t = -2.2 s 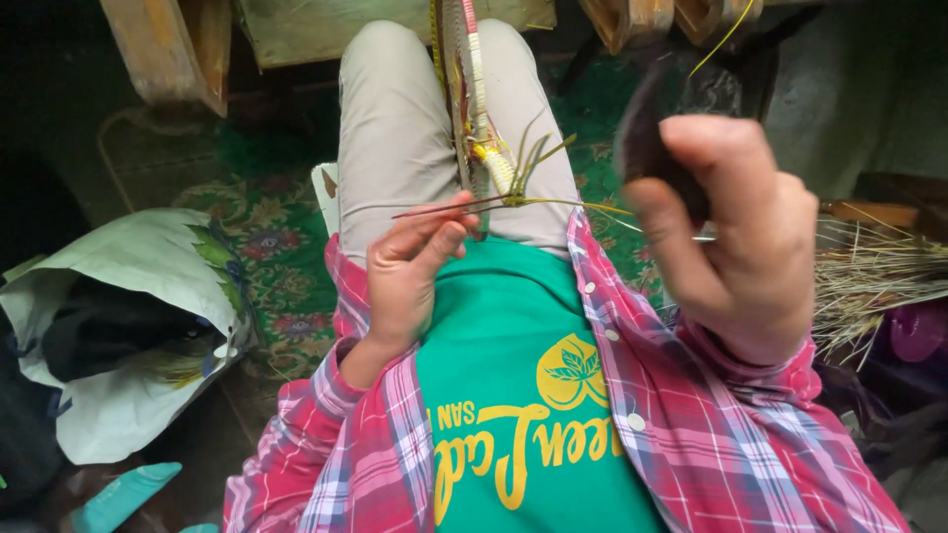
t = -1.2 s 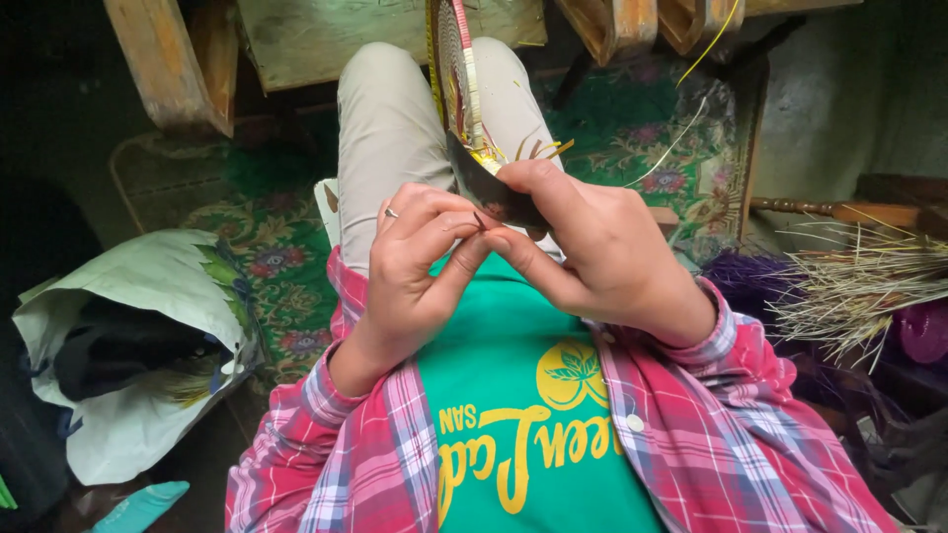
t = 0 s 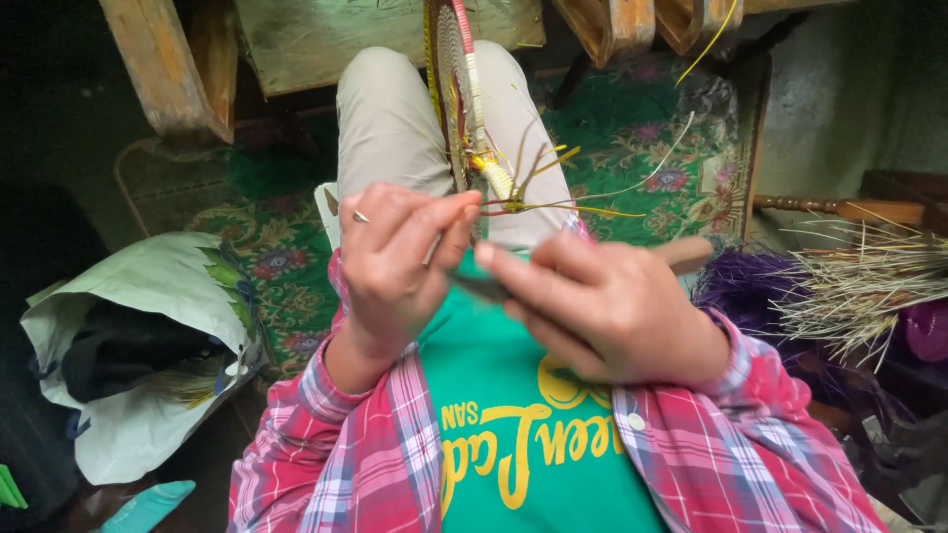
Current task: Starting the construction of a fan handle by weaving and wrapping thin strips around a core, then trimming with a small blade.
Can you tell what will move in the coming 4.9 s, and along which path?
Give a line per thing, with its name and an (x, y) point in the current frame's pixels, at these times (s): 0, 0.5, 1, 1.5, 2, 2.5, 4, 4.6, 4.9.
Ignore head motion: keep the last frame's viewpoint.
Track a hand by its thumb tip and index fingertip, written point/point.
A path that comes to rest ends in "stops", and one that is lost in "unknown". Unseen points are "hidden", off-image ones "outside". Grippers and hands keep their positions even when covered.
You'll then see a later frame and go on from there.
small dark knife: (511, 289) (733, 216) (787, 190) (734, 210) (613, 230) (601, 245) (632, 154) (618, 136) (612, 151)
woven straw fan with loose strips: (465, 111) (464, 114) (465, 123) (475, 120) (488, 124) (482, 125) (490, 90) (482, 76) (474, 88)
left hand: (468, 215)/(468, 209) (446, 215)/(456, 199) (535, 242)/(548, 192) (574, 224)/(575, 214) (583, 232)/(569, 202) (567, 222)/(557, 207) (468, 153)/(525, 160) (542, 140)/(542, 147) (556, 169)/(554, 175)
right hand: (518, 311)/(487, 261) (702, 235)/(717, 182) (750, 211)/(767, 170) (691, 233)/(727, 194) (589, 260)/(604, 223) (588, 258)/(589, 244) (593, 158)/(606, 145) (633, 131)/(582, 164) (618, 158)/(615, 186)

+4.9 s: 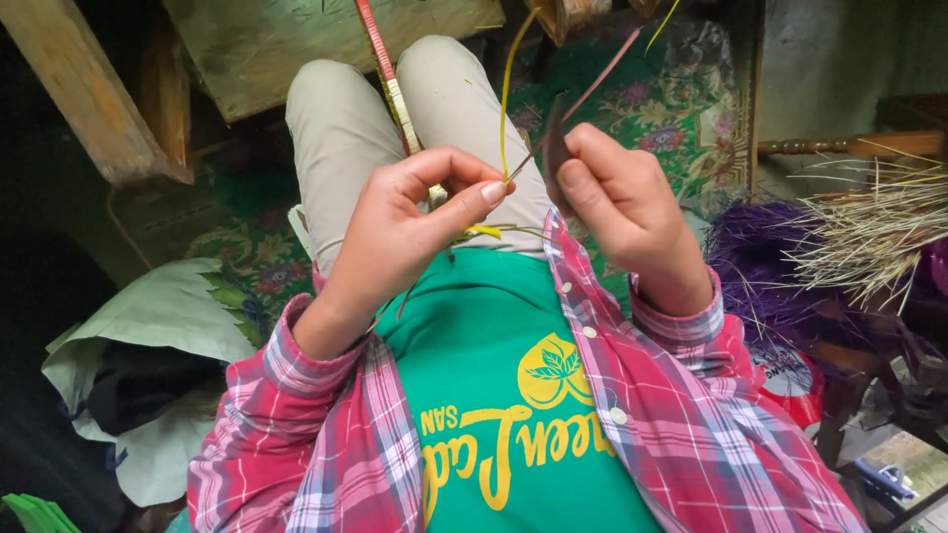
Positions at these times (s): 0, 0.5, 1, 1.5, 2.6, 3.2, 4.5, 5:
small dark knife: (557, 160) (543, 189) (527, 194) (522, 200) (578, 189) (569, 194) (680, 247) (597, 227)
woven straw fan with loose strips: (401, 116) (404, 124) (405, 132) (406, 134) (403, 148) (404, 149) (411, 172) (408, 178)
left hand: (500, 188)/(502, 191) (512, 221)/(516, 222) (515, 230)/(515, 235) (513, 228)/(511, 239) (499, 257)/(511, 247) (523, 255)/(511, 231) (576, 294)/(572, 279) (564, 292)/(557, 293)
right hand: (562, 169)/(568, 194) (538, 209)/(560, 208) (533, 212)/(563, 228) (528, 213)/(568, 237) (514, 234)/(531, 225) (557, 242)/(545, 233) (606, 278)/(613, 254) (589, 274)/(565, 256)

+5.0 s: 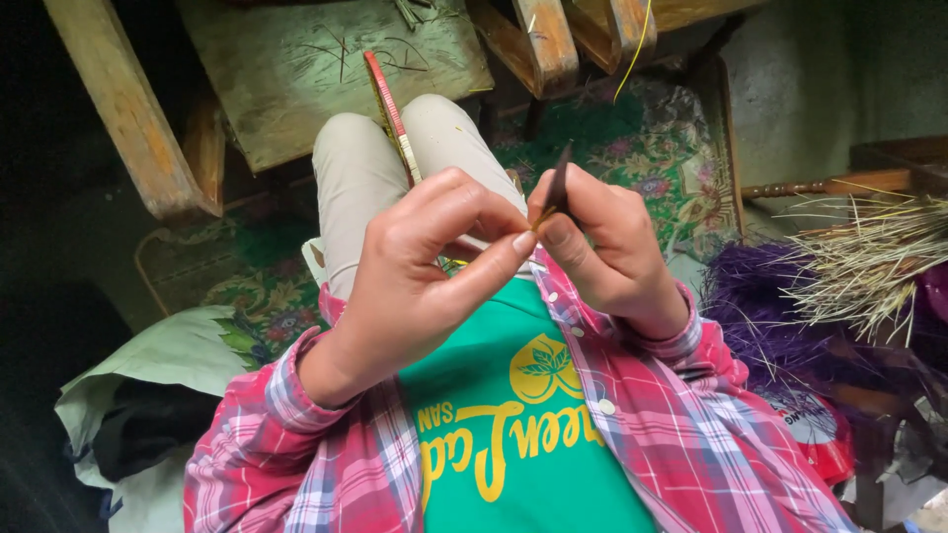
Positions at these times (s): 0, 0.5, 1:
small dark knife: (557, 192) (539, 202) (537, 168)
woven straw fan with loose strips: (403, 145) (401, 138) (399, 124)
left hand: (530, 236)/(525, 240) (524, 224)/(521, 219) (485, 205)/(477, 222)
right hand: (550, 223)/(536, 226) (545, 231)/(547, 248) (550, 188)/(545, 232)

